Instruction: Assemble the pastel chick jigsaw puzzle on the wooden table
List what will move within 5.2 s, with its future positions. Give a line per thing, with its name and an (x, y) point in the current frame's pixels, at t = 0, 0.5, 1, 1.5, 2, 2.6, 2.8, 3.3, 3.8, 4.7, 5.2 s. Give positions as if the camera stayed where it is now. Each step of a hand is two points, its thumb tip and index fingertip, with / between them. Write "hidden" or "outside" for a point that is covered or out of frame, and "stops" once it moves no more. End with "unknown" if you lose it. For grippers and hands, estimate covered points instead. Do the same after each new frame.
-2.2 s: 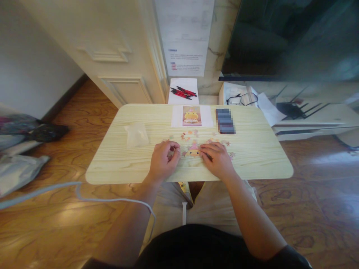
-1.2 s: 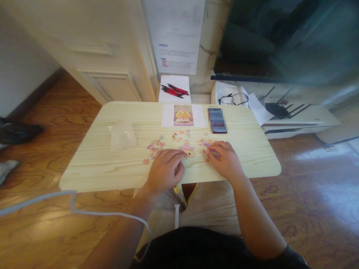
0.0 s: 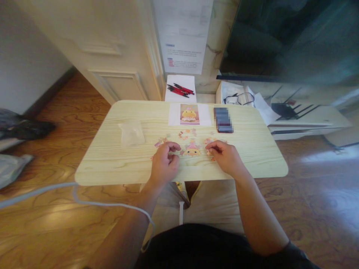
small pastel jigsaw piece: (206, 149) (202, 151) (202, 152) (199, 153) (199, 152) (205, 152) (206, 153) (206, 153) (206, 153) hidden hidden
yellow and pink jigsaw piece: hidden hidden hidden hidden hidden hidden hidden (211, 137) (210, 138) (203, 147) (202, 149)
left hand: (175, 157)/(179, 149) (175, 157)/(181, 151) (176, 157)/(184, 153) (184, 160)/(194, 153) (187, 161)/(197, 155) stops
right hand: (212, 150)/(207, 149) (207, 151)/(202, 151) (206, 151)/(202, 151) (204, 154)/(202, 153) (203, 155)/(200, 152) (206, 153)/(206, 152) (216, 146)/(212, 143) (213, 137)/(209, 138) (212, 138)/(210, 139) (205, 148)/(205, 149) (206, 149)/(203, 150)

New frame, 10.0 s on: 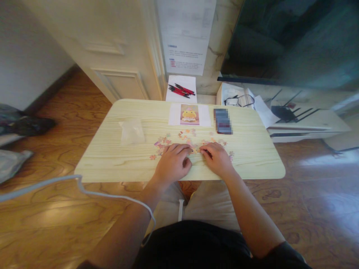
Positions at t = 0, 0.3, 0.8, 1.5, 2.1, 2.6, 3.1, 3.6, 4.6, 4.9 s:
left hand: (187, 159)/(194, 152) (187, 159)/(194, 151) (187, 158)/(193, 153) (187, 158)/(193, 154) (199, 166)/(201, 154) (202, 161)/(203, 152) (200, 159)/(201, 150) (200, 159)/(201, 153) stops
right hand: (203, 152)/(199, 151) (204, 151)/(200, 150) (206, 150)/(202, 149) (207, 149)/(203, 147) (207, 162)/(203, 151) (236, 155)/(232, 149) (236, 150)/(231, 145) stops

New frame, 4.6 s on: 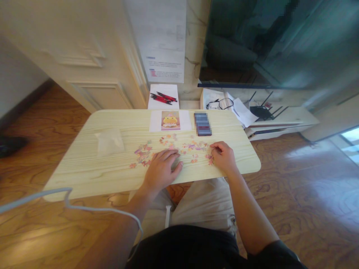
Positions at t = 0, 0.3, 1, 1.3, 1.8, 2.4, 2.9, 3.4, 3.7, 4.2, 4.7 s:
pale pink jigsaw piece: hidden hidden hidden hidden hidden hidden hidden hidden hidden (140, 152) (177, 152)
left hand: (181, 163)/(181, 157) (181, 163)/(181, 157) (181, 163)/(182, 157) (181, 163)/(182, 155) (181, 165)/(182, 158) (180, 169)/(182, 163) (169, 171)/(171, 164) (139, 157)/(137, 153) (140, 156)/(141, 152) (141, 155)/(141, 154) (176, 152)/(176, 150)
right hand: (215, 149)/(210, 148) (215, 149)/(210, 148) (214, 150)/(210, 148) (212, 151)/(209, 147) (210, 151)/(208, 148) (193, 158)/(188, 154) (180, 162)/(174, 159) (183, 158)/(179, 155) (183, 158)/(180, 155) (184, 157)/(181, 155) (181, 157)/(178, 154)

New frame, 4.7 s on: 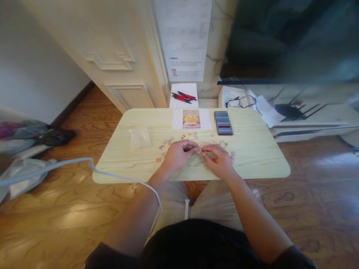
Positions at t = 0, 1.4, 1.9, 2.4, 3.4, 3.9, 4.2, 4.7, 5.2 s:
left hand: (199, 149)/(198, 147) (192, 160)/(198, 156) stops

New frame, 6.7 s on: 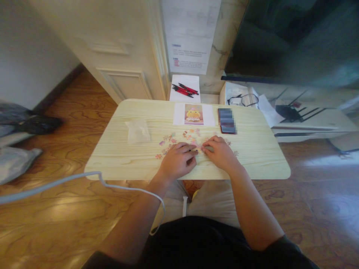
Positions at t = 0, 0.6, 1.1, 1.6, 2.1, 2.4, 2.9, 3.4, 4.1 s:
pale pink jigsaw piece: (200, 148) (200, 148) (205, 143) (192, 143) (189, 145) (188, 146) (186, 140) (187, 143) (188, 143)
left hand: (194, 158)/(200, 155) (194, 158)/(199, 155) (190, 155)/(198, 148) (185, 149)/(188, 144) (186, 146)/(187, 144) (188, 147)/(188, 144) (184, 143)/(187, 138) (185, 145)/(189, 142) (187, 146)/(189, 143)
right hand: (204, 148)/(203, 147) (204, 148)/(203, 147) (208, 146)/(204, 142) (194, 145)/(195, 145) (191, 146)/(191, 143) (192, 146)/(191, 145) (209, 143)/(205, 141) stops

